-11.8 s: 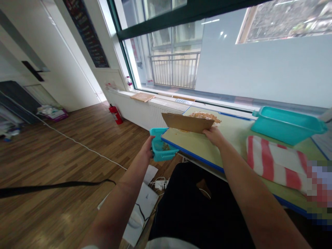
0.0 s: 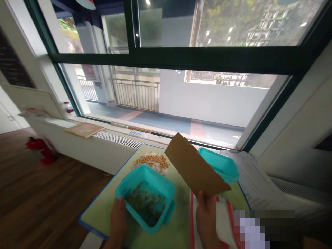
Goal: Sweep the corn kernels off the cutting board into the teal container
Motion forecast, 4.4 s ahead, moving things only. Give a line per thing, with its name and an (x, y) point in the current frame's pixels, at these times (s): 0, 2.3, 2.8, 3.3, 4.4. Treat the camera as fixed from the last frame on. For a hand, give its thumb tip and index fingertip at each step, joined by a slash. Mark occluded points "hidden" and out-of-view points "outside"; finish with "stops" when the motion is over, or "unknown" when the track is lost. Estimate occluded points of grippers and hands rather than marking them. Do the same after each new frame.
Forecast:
small teal plastic container: (147, 197) hidden outside hidden (72, 247)
brown cardboard sheet: (195, 167) hidden (144, 168) (147, 168) (140, 164)

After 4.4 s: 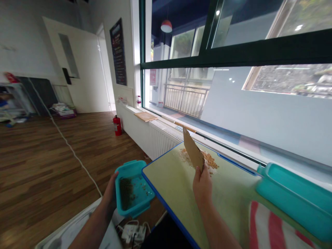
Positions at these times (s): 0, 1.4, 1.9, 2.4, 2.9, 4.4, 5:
brown cardboard sheet: (193, 150) (193, 151) (191, 151) (192, 149) (190, 149) (185, 154) (191, 150)
left hand: (122, 173)/(132, 172) (125, 175)/(134, 174) (129, 169)/(138, 172) (126, 170)/(135, 173) (124, 172)/(134, 174) (126, 166)/(135, 170) (128, 169)/(137, 173)

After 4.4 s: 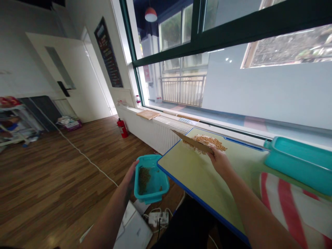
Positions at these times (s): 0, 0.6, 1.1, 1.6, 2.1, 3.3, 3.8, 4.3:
small teal plastic container: (150, 179) (152, 181) (153, 181) (153, 183) (151, 185) (160, 192) (171, 202) (171, 199)
brown cardboard sheet: (193, 142) (199, 138) (190, 134) (192, 139) (195, 142) (215, 152) (215, 183) (198, 198)
left hand: (142, 162)/(150, 164) (144, 164)/(152, 166) (144, 162)/(153, 166) (144, 165)/(152, 167) (142, 166)/(151, 167) (148, 171)/(156, 173) (153, 179)/(159, 184) (155, 179)/(159, 182)
right hand: (208, 152)/(205, 148) (211, 150)/(210, 147) (204, 141)/(203, 139) (205, 147)/(203, 144) (206, 149)/(206, 150) (224, 172)/(227, 176) (213, 217)/(216, 220) (194, 244)/(196, 221)

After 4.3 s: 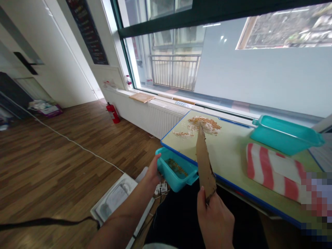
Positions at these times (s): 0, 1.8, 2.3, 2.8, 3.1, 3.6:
small teal plastic container: (176, 169) hidden (155, 152) (151, 156) (142, 158) hidden
brown cardboard sheet: (204, 163) (167, 145) (161, 145) (190, 124) (213, 120) (230, 115)
right hand: (203, 191)/(203, 178) (168, 168)/(171, 161) (162, 165)/(165, 162) (201, 139)/(202, 136) (223, 135)/(222, 128) (235, 133)/(234, 126)

